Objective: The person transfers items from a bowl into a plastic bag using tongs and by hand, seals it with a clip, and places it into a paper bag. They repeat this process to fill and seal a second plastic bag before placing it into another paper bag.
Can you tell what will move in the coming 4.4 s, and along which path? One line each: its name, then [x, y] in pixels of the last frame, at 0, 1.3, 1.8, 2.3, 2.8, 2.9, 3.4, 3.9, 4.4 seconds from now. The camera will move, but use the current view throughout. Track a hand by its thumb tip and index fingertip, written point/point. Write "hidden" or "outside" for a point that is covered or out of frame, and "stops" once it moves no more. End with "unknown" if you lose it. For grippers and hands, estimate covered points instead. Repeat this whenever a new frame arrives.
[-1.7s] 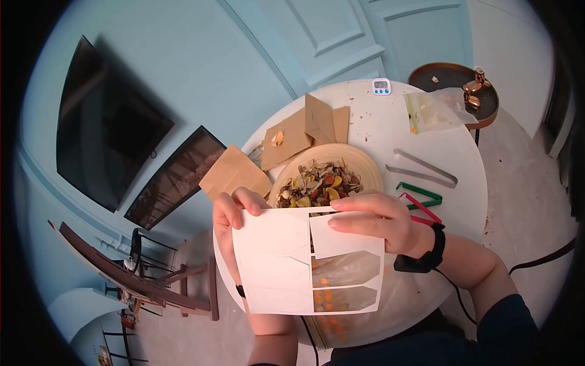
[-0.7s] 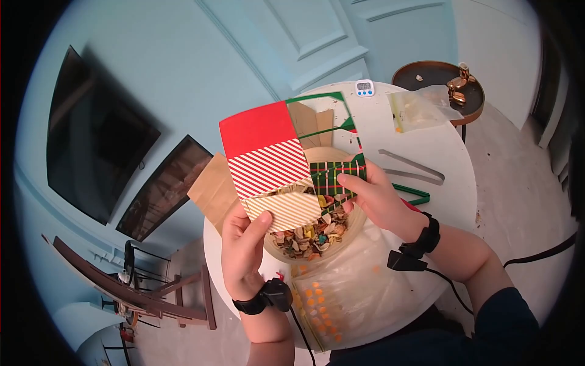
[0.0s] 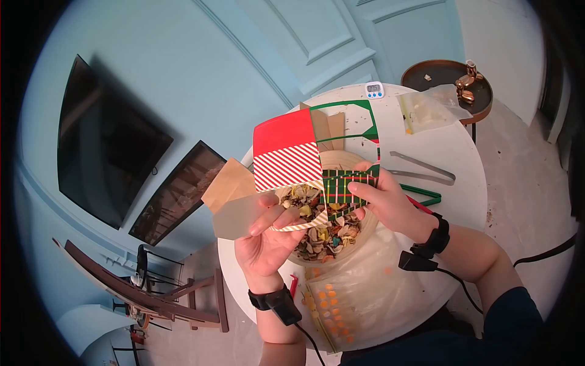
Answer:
patterned gift tag sheet: [316, 167] [318, 162] [299, 159] [325, 158] [326, 163] [326, 163] [322, 164] [322, 166] [327, 153]
green plaid gift tag: [348, 188] [378, 208] hidden hidden hidden hidden hidden hidden hidden
left hand: [250, 214]/[261, 199] [286, 207]/[280, 183] [277, 203]/[268, 181] [310, 208]/[296, 181] [309, 208]/[296, 180] [310, 207]/[299, 181] [308, 207]/[296, 181] [309, 208]/[299, 180] [310, 209]/[293, 184]
right hand: [350, 185]/[349, 175] [368, 172]/[361, 144] [372, 176]/[370, 157] [349, 202]/[356, 197] [349, 204]/[353, 203] [350, 204]/[353, 204] [350, 202]/[351, 203] [351, 203]/[352, 207] [352, 200]/[358, 193]

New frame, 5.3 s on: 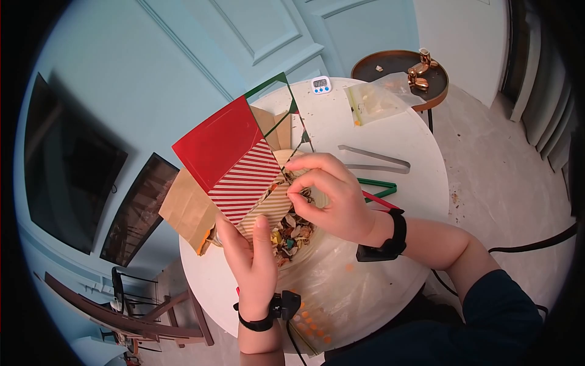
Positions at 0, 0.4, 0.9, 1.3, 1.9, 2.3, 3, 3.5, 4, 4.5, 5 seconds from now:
patterned gift tag sheet: [259, 156] [258, 163] [249, 157] [236, 157] [240, 160] [268, 88] [296, 88] [283, 102] stops
left hand: [259, 219]/[238, 195] [249, 213]/[236, 187] [228, 209]/[223, 187] [215, 212]/[206, 190] [211, 217]/[199, 191] [179, 225]/[173, 199] [118, 260]/[113, 239] [118, 258]/[116, 238] [135, 254]/[132, 234] [132, 256]/[131, 244] [134, 256]/[134, 245]
right hand: [298, 195]/[299, 190] [312, 180]/[310, 168] [327, 145]/[315, 128] [306, 158]/[298, 144] [287, 172]/[275, 161] [314, 73]/[303, 81] [306, 85]/[309, 86] [287, 99]/[293, 80] [313, 276]/[295, 270] [324, 289]/[283, 277] [306, 286]/[288, 281]

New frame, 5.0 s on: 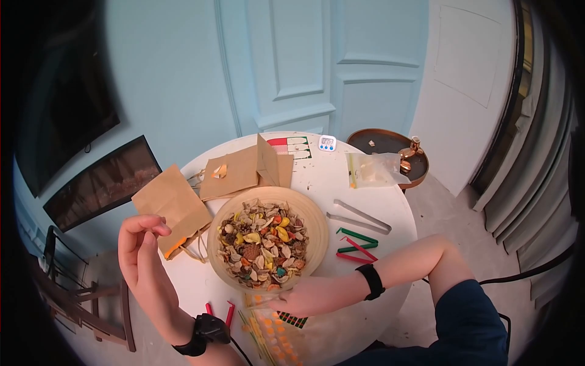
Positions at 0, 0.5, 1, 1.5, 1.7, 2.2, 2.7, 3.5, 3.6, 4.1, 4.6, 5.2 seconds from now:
green plaid gift tag: [292, 318] [295, 138] [284, 150] stops
clear zip bag with orange dots: [306, 336] [306, 336] [306, 336] [306, 336] [306, 336] [306, 336] [305, 331] [337, 363] outside [344, 362] [346, 362] [335, 351]
left hand: [150, 236]/[156, 224] [147, 235]/[152, 225] [146, 234]/[153, 223] [254, 246]/[256, 238] [253, 261]/[248, 250] [277, 335]/[280, 326] [265, 340]/[258, 327] outside outside outside outside outside
right hand: [296, 310]/[280, 303] [301, 133]/[304, 139] [300, 125]/[295, 129] [347, 217]/[336, 221] [341, 240]/[329, 245] [354, 277]/[352, 273] [339, 327]/[330, 312] outside outside outside outside [349, 365]/[323, 350]

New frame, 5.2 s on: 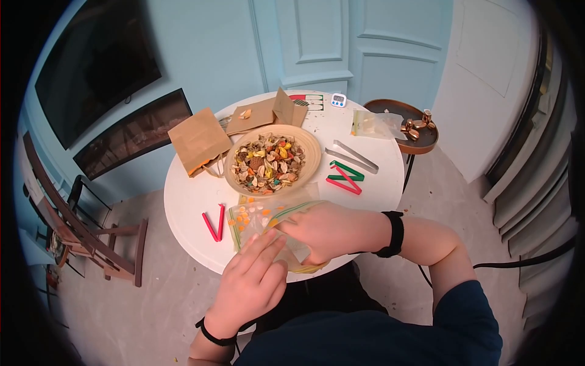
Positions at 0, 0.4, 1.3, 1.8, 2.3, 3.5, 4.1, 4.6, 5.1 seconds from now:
clear zip bag with orange dots: [297, 240] [292, 233] [296, 237] [298, 233] [297, 232] [290, 227] [271, 227] stops
red sealing clip: [345, 181] [345, 181] [345, 181] [334, 180] [335, 161] [336, 160] [282, 213] [284, 228] [287, 257]
left hand: [281, 272]/[280, 267] [293, 262]/[288, 248] [290, 265]/[290, 255] [277, 260]/[279, 255] [273, 258]/[273, 251] [271, 258]/[274, 252] [256, 247]/[242, 225] [254, 253]/[248, 240] [256, 254]/[254, 252]
right hand: [305, 257]/[286, 230] [305, 247]/[294, 235] [309, 246]/[312, 242] [336, 187]/[335, 174] [339, 171]/[338, 159] [338, 164]/[337, 156] [289, 217]/[285, 206] [290, 226]/[282, 210] [294, 270]/[277, 251]

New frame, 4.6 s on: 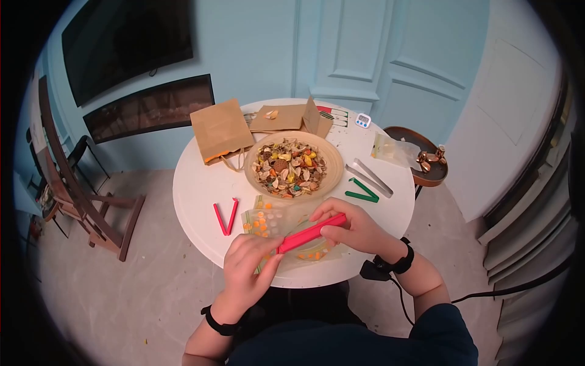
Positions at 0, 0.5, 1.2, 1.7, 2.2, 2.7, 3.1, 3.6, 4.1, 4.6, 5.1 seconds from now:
clear zip bag with orange dots: [303, 243] [303, 243] [303, 243] [303, 243] [303, 243] [303, 243] [303, 243] [303, 243] [304, 232] [299, 227] [301, 227]
red sealing clip: [312, 233] [307, 263] [305, 245] [323, 165] [320, 165] [321, 166] [332, 170] [332, 220] [325, 162] [318, 164] [314, 163]
left hand: [279, 253]/[277, 240] [278, 255]/[276, 252] [271, 242]/[265, 229] [247, 242]/[244, 234] [248, 241]/[247, 238] [250, 241]/[249, 241] [248, 241]/[248, 241] [252, 245]/[252, 242] [284, 258]/[290, 250] stops
right hand: [320, 233]/[314, 216] [316, 275]/[301, 256] [309, 242]/[304, 256] [330, 177]/[330, 171] [327, 176]/[329, 172] [329, 177]/[328, 165] [339, 183]/[339, 172] [347, 226]/[342, 216] [331, 170]/[333, 164] [325, 172]/[325, 166] [321, 170]/[321, 164]

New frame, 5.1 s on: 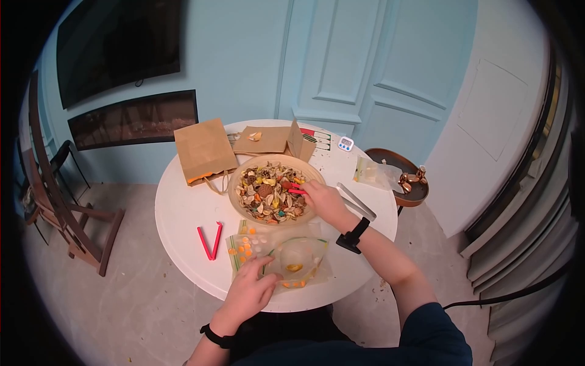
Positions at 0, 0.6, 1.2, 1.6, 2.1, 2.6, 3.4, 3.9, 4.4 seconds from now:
red sealing clip: [300, 189] [321, 246] [327, 204] [310, 209] [320, 200] [320, 239] [316, 199] [321, 211] [297, 188]
right hand: [306, 196]/[307, 190] [332, 249]/[330, 240] [330, 215]/[331, 208] [313, 215]/[316, 210] [322, 208]/[325, 203] [328, 247]/[326, 239] [319, 205]/[324, 200] [325, 215]/[331, 208] [303, 199]/[306, 191]

